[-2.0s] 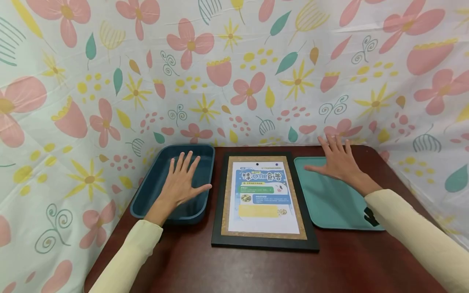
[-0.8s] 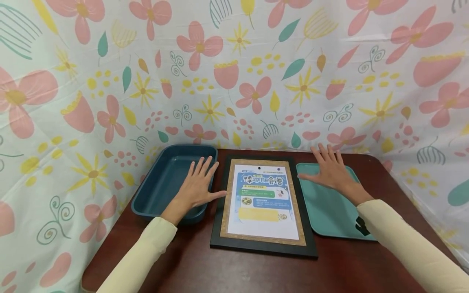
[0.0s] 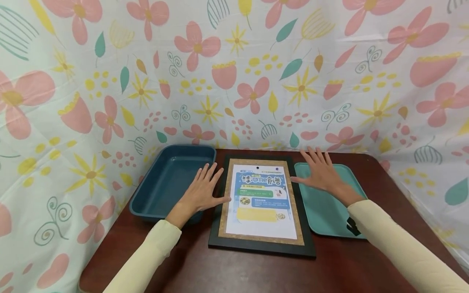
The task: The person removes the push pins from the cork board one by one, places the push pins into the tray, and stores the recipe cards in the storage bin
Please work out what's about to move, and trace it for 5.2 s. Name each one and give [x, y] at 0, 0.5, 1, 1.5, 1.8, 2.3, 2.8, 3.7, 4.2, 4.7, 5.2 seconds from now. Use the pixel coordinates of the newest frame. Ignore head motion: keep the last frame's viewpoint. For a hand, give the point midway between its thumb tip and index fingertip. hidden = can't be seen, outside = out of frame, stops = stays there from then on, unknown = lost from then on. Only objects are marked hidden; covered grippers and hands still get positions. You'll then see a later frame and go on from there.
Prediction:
right hand: [305, 165] [299, 169] [297, 172] [294, 174] [290, 174] [283, 171] [277, 170] [273, 169] [272, 170] [270, 170] [267, 169]

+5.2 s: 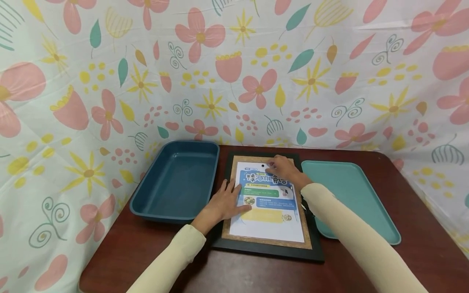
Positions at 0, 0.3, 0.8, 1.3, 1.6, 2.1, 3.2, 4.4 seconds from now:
black push pin: [263, 165] [263, 165] [264, 165] [263, 165] [263, 165] [264, 166] [274, 165] [304, 164]
right hand: [273, 167] [272, 166] [271, 166] [270, 166] [271, 166] [271, 167] [281, 165] [313, 164]

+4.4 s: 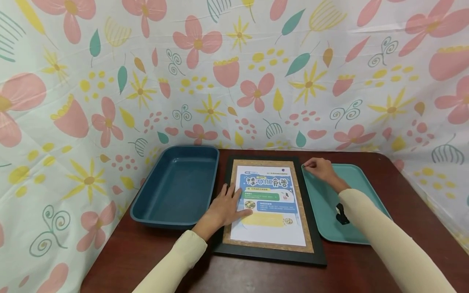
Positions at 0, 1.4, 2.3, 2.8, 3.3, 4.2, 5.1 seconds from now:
dark push pin: [283, 169] [283, 169] [283, 169] [284, 170] [284, 170] [285, 170] [292, 166]
right hand: [313, 166] [314, 168] [297, 169] [291, 170] [291, 170] [292, 171] [300, 168]

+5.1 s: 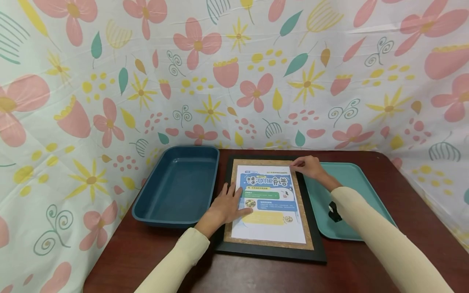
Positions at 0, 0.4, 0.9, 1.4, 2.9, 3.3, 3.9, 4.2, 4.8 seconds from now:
dark push pin: [292, 165] [297, 167] [305, 170] [306, 173] hidden hidden hidden hidden hidden
right hand: [299, 167] [306, 167] [314, 170] [315, 173] [306, 178] [301, 183] [297, 189] stops

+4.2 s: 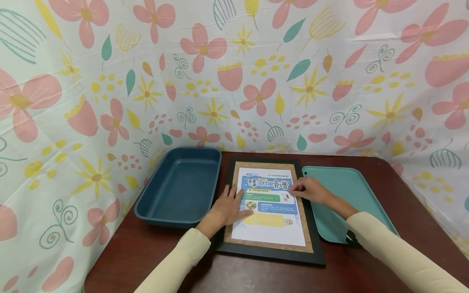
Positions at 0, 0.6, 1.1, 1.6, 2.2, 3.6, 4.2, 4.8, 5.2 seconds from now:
right hand: [298, 192] [298, 193] [299, 192] [298, 191] [300, 188] [316, 184] [316, 185] [314, 185] [303, 193]

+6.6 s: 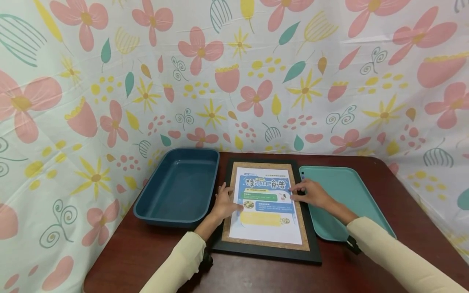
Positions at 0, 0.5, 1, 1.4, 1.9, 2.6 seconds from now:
colorful printed recipe card: [265, 205] [265, 202] [265, 202] [266, 200] [249, 181] [191, 172]
left hand: [246, 197] [244, 190] [242, 191] [241, 190] [224, 175] [171, 165]
right hand: [298, 195] [298, 195] [299, 195] [300, 191] [299, 176] [304, 182]

